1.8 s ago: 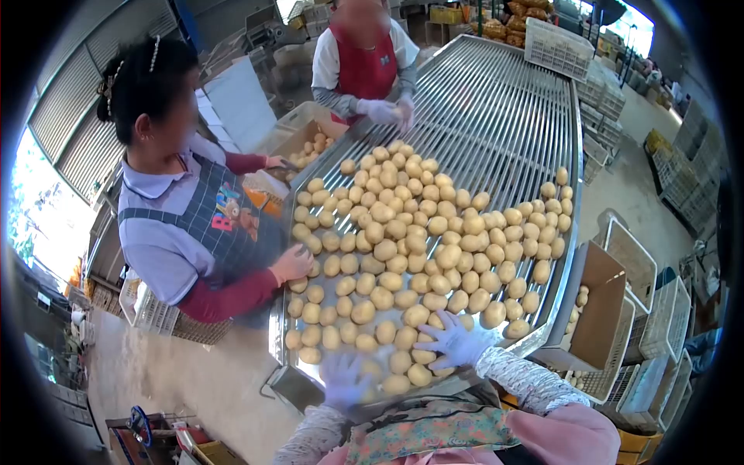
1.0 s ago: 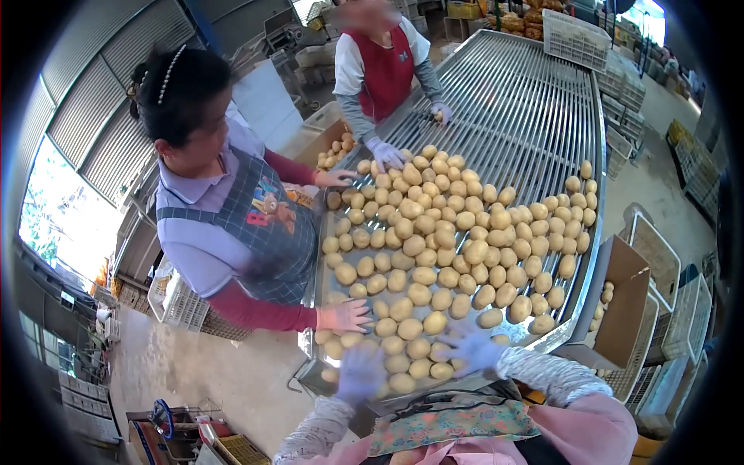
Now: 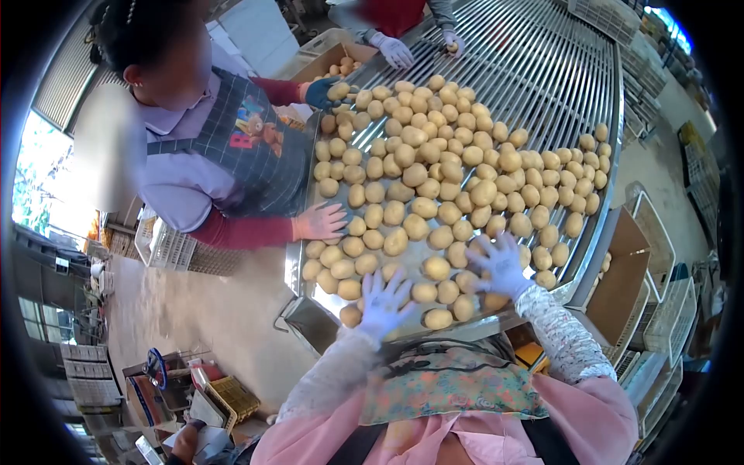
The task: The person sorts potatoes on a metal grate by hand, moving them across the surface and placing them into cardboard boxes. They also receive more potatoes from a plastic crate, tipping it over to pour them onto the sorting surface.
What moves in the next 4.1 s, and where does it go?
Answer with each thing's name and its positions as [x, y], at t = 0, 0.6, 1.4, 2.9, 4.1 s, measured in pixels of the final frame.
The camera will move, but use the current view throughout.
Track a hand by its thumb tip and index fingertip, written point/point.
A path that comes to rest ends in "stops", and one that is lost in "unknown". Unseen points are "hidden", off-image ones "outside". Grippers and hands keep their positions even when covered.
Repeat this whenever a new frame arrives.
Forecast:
left hand: [412, 302]/[407, 279] [410, 292]/[408, 265] [386, 311]/[380, 285] [423, 241]/[394, 222] [398, 311]/[387, 283]
right hand: [472, 283]/[470, 251] [437, 328]/[429, 320] [504, 263]/[515, 237] [489, 188]/[489, 174] [449, 257]/[457, 234]

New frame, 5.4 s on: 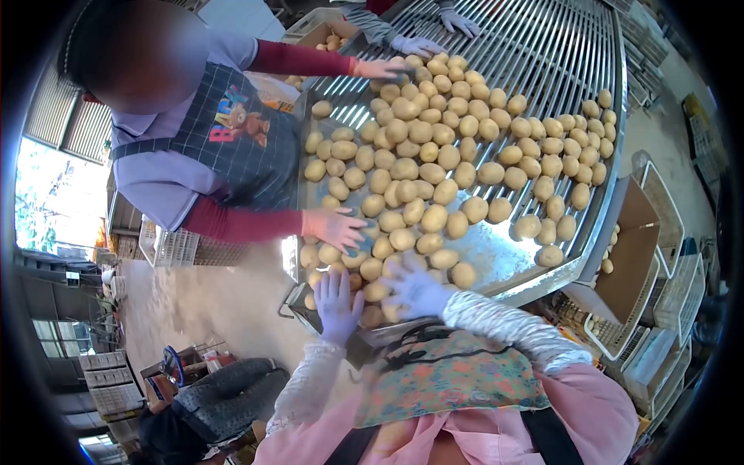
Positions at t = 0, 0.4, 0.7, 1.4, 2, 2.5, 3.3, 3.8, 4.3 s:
left hand: [366, 295]/[348, 271] [400, 250]/[374, 226] [432, 306]/[430, 275] [402, 267]/[395, 236] [400, 298]/[397, 266] [425, 281]/[421, 254] [374, 256]/[355, 231] [392, 301]/[384, 273] [392, 273]/[388, 244]
right hand: [401, 312]/[386, 301] [489, 257]/[486, 247] [461, 265]/[450, 239] [452, 268]/[447, 265] [454, 261]/[446, 229] [429, 261]/[419, 261] [568, 212]/[581, 197] [466, 292]/[462, 254] [462, 284]/[457, 273]

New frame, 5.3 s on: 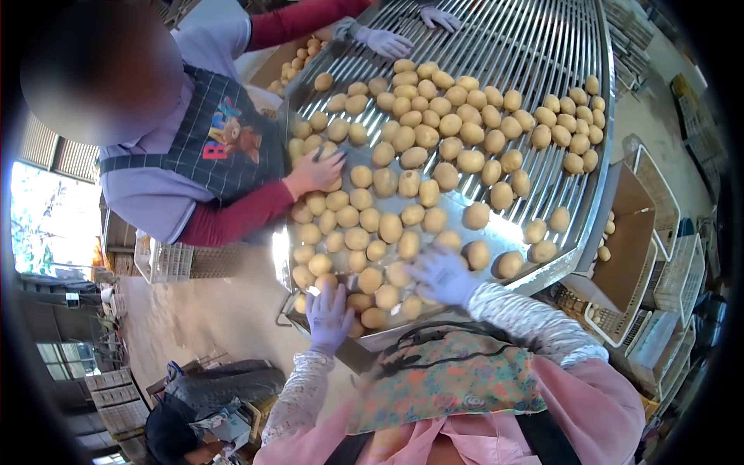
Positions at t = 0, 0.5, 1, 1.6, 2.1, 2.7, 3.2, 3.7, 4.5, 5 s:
small oval yellow potato: [592, 85] [592, 85] [592, 85] [592, 85] [592, 85] [582, 82] [560, 97] hidden hidden hidden
large yellow potato: [477, 255] [481, 253] [611, 223] hidden hidden hidden hidden hidden hidden hidden
left hand: [353, 308]/[342, 284] [393, 245]/[381, 220] [389, 312]/[382, 285] [384, 302]/[371, 274] [421, 254]/[403, 223] [477, 118]/[467, 91] [493, 100]/[477, 95] [472, 190]/[471, 168] [404, 223]/[390, 203] [381, 303]/[373, 280]
right hand: [420, 287]/[405, 264] [478, 252]/[472, 242] [596, 228]/[614, 211] [469, 280]/[470, 244] [507, 186]/[502, 176] [582, 91]/[590, 77] [567, 100]/[567, 97] [507, 169]/[513, 154] [525, 194]/[526, 175] [442, 302]/[438, 283]

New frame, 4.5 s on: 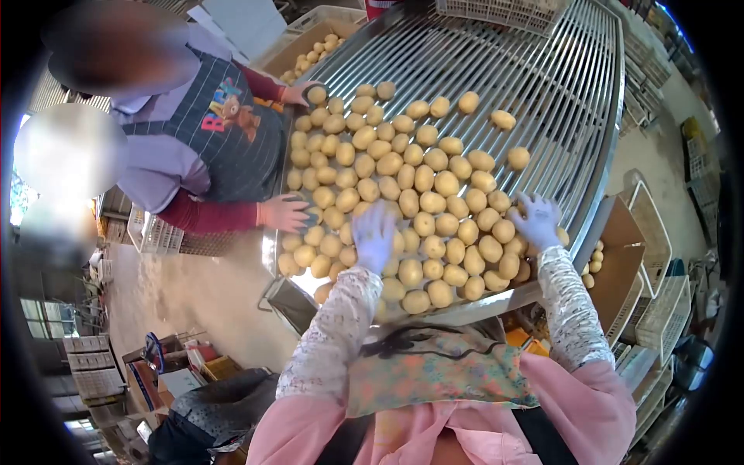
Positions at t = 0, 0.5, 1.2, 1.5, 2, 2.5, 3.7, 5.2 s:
yellow potato: hidden hidden [473, 298] [488, 312] hidden hidden hidden hidden
left hand: [391, 226]/[380, 205] [358, 301]/[353, 277] [438, 241]/[439, 209] [466, 325]/[479, 295] [378, 315]/[365, 280] [375, 310]/[357, 276] [375, 313]/[362, 285] [367, 300]/[355, 273]
right hand: [514, 214]/[518, 195] [417, 308]/[416, 289] [457, 309]/[459, 290] [499, 305]/[491, 287] [503, 337]/[510, 320] [424, 296]/[418, 280] [428, 307]/[425, 290] [426, 306]/[423, 290]

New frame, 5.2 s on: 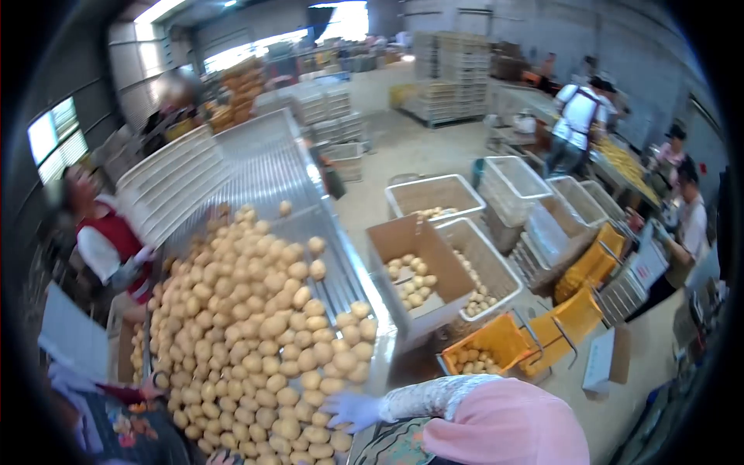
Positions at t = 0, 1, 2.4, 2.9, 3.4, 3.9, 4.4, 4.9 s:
left hand: outside/[296, 462] outside/[311, 456] unknown
right hand: [346, 432]/[331, 427] [347, 451]/[333, 450] unknown

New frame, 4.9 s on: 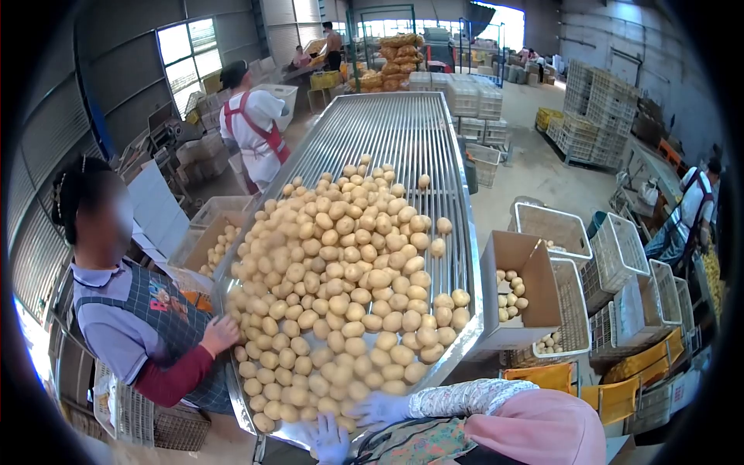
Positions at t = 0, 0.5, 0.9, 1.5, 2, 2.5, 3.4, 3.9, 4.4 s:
left hand: [342, 434]/[331, 419] [343, 425]/[328, 408] [339, 431]/[323, 415] [341, 432]/[325, 416] [331, 439]/[309, 423] [347, 437]/[326, 419] [340, 409]/[322, 395] [324, 415]/[304, 402] [345, 417]/[324, 401]
right hand: [368, 432]/[358, 426] [374, 428]/[359, 423] [377, 426]/[361, 418] [374, 419]/[360, 415] [390, 407]/[376, 397] [383, 408]/[368, 401] [368, 413]/[349, 407] [368, 418]/[349, 413] [376, 414]/[358, 404]

